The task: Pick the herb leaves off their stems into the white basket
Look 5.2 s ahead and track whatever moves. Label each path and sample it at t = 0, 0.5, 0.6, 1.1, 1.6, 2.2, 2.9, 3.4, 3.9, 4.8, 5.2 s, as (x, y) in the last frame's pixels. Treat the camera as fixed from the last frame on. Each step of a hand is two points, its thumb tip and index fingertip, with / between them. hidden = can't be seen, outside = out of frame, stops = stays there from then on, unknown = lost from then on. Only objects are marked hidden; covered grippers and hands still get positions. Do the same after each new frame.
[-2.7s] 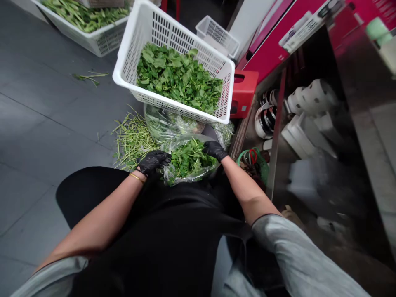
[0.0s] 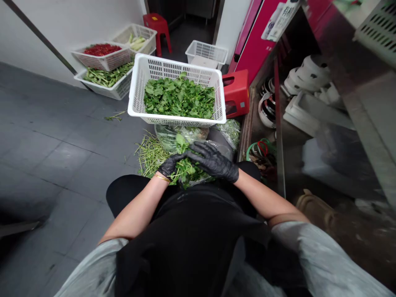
bunch of leafy herb stems: (184, 165) (192, 156) (193, 155) (184, 166) (175, 176) (177, 168) (174, 167) (176, 169) (173, 172) (169, 177) (169, 175)
left hand: (186, 155)/(189, 154) (168, 139)/(179, 148) (174, 143)/(182, 147) (177, 151)/(179, 150) (173, 155)/(168, 162) (186, 157)/(183, 153) (171, 149)/(168, 154) (174, 155)/(175, 155) (183, 164)/(176, 157) (172, 157)/(173, 158) (172, 157)/(168, 160)
right hand: (199, 163)/(188, 153) (197, 154)/(194, 152) (195, 153)/(193, 153) (194, 152)/(193, 152) (202, 131)/(201, 135) (183, 136)/(184, 140) (194, 138)/(193, 144) (180, 146)/(180, 146) (176, 153)/(183, 157) (192, 142)/(193, 144) (169, 163)/(173, 166)

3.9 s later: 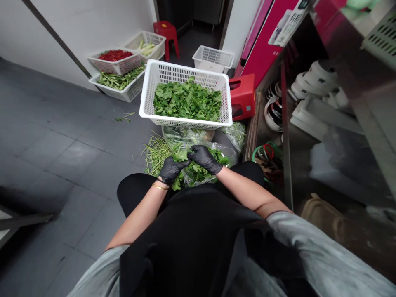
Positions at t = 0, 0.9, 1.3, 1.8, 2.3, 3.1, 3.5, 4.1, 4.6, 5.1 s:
bunch of leafy herb stems: (181, 171) (177, 176) (177, 173) (167, 161) (150, 159) (141, 170) (158, 174) (157, 178) (167, 166) (154, 164)
left hand: (190, 164)/(184, 157) (181, 157)/(181, 158) (180, 157)/(176, 159) (168, 146)/(168, 149) (146, 142)/(151, 142) (134, 150)/(139, 151) (164, 163)/(162, 162) (161, 166)/(163, 169) (166, 153)/(168, 153) (153, 146)/(155, 147)
right hand: (184, 153)/(191, 157) (200, 143)/(200, 145) (178, 162)/(181, 165) (170, 148)/(172, 152) (189, 94)/(191, 87) (180, 146)/(180, 148) (168, 147)/(165, 146) (178, 137)/(178, 141) (172, 154)/(174, 157) (183, 129)/(183, 130)

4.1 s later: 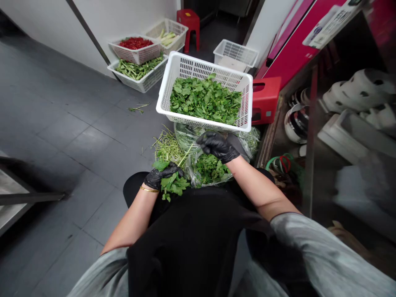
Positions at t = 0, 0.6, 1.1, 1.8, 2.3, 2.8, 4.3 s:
bunch of leafy herb stems: (172, 180) (182, 168) (168, 163) (176, 168) (182, 172) stops
left hand: (178, 168)/(178, 170) (182, 154)/(183, 154) (169, 144)/(170, 145) (171, 148)/(179, 150) (186, 162)/(183, 162) (177, 153)/(179, 154) (179, 156)/(176, 159)
right hand: (199, 141)/(197, 143) (189, 156)/(190, 159) (202, 131)/(201, 132) (178, 157)/(177, 156) (186, 153)/(186, 150) (188, 170)/(192, 169) (193, 165)/(197, 163)

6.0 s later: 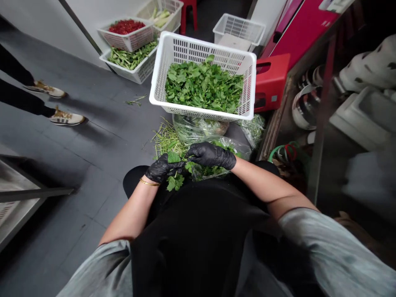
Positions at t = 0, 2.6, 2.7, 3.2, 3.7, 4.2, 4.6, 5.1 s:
bunch of leafy herb stems: (175, 171) (176, 163) (176, 162) (175, 166) (178, 175) (177, 168) (173, 165) (175, 159)
right hand: (188, 159)/(186, 160) (184, 158)/(182, 155) (184, 151)/(186, 151) (180, 157)/(187, 155) (181, 163)/(180, 160) (182, 163)/(185, 158) (220, 74)/(217, 80) (179, 143)/(185, 147)

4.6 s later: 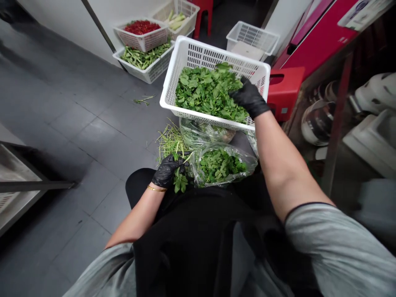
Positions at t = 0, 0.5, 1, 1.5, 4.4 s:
bunch of leafy herb stems: (180, 173) (183, 167) (185, 182) (189, 183) (178, 173)
left hand: (187, 162)/(188, 154) (179, 155)/(177, 150) (191, 170)/(189, 169) (188, 167)/(187, 166) (183, 174)/(177, 176)
right hand: (237, 85)/(232, 90) (189, 152)/(193, 156) (186, 158)/(188, 160) (189, 170)/(192, 172) (212, 160)/(213, 162)

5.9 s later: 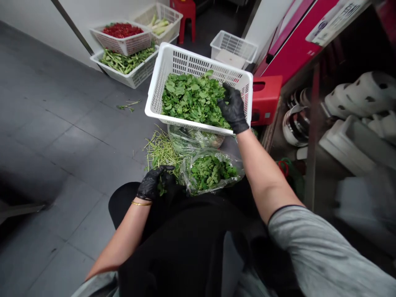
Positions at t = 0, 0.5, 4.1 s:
bunch of leafy herb stems: (165, 179) (179, 181) hidden
left hand: (167, 168)/(171, 169) (180, 188)/(179, 181) (188, 185)/(188, 175)
right hand: (216, 100)/(222, 87) (185, 168)/(183, 165) (212, 160)/(213, 160)

